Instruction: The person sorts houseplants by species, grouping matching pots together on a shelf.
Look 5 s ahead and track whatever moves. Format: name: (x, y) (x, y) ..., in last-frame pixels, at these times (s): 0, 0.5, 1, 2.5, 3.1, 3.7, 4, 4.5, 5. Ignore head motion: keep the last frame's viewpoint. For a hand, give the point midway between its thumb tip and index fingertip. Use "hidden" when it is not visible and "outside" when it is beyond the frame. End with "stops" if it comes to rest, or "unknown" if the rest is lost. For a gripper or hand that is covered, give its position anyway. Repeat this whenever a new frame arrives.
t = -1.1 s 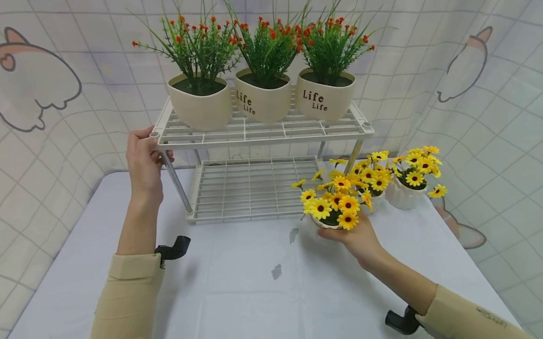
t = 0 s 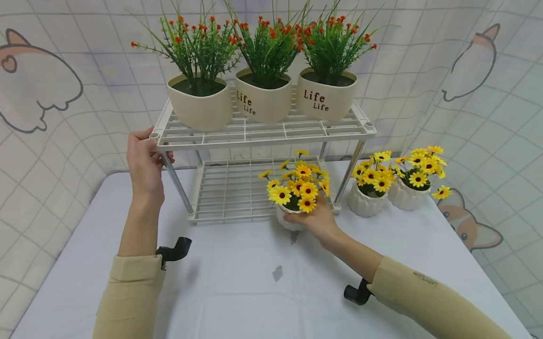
white pot of yellow flowers: (294, 201) (275, 195) (257, 191) (219, 185) stops
right hand: (294, 199) (276, 196) (262, 195) (257, 218) (300, 218) (349, 205) (360, 202) (372, 200) (367, 190)

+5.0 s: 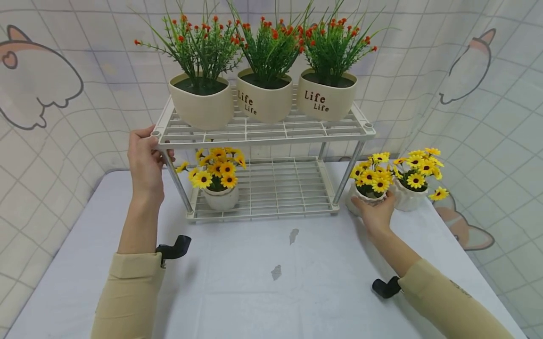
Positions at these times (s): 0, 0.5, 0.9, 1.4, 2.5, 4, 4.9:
white pot of yellow flowers: (368, 188) (368, 189) (367, 191) (364, 195) (345, 203) (286, 206) (268, 197)
right hand: (365, 190) (364, 189) (364, 191) (362, 195) (340, 201) (287, 205) (270, 197)

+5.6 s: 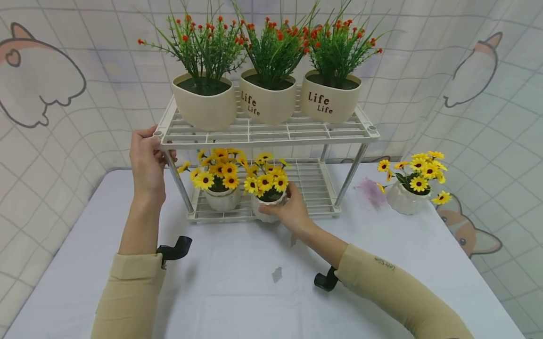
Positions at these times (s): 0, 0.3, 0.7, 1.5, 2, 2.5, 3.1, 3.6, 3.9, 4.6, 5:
right hand: (269, 193) (268, 188) (267, 186) (309, 204) (334, 206) (374, 195) (401, 197) (413, 196) (411, 189) stops

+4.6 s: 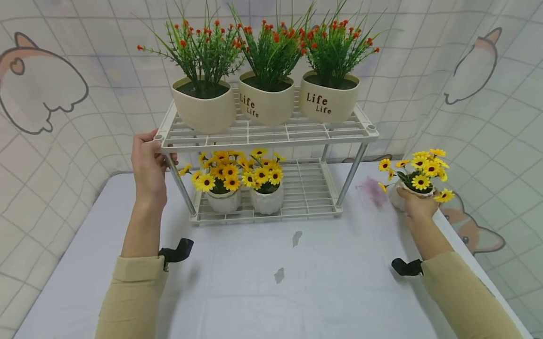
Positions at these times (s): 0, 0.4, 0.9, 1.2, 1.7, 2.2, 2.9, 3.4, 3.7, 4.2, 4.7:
white pot of yellow flowers: (416, 184) (416, 183) (415, 183) (415, 182) (412, 184) (399, 183) (379, 190) (362, 199) (359, 202) (350, 205) (335, 212)
right hand: (412, 187) (413, 188) (413, 187) (414, 187) (412, 188) (395, 184) (376, 190) (361, 197) (359, 200) (347, 204) (333, 212)

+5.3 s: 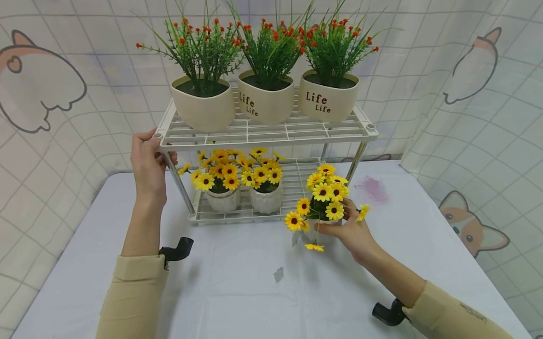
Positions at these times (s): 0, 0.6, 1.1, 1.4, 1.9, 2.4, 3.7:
white pot of yellow flowers: (322, 208) (321, 205) (319, 198) (317, 193) (311, 184) (308, 180) (307, 179)
right hand: (323, 208) (325, 204) (322, 198) (318, 196) (313, 188) (311, 181) (315, 198)

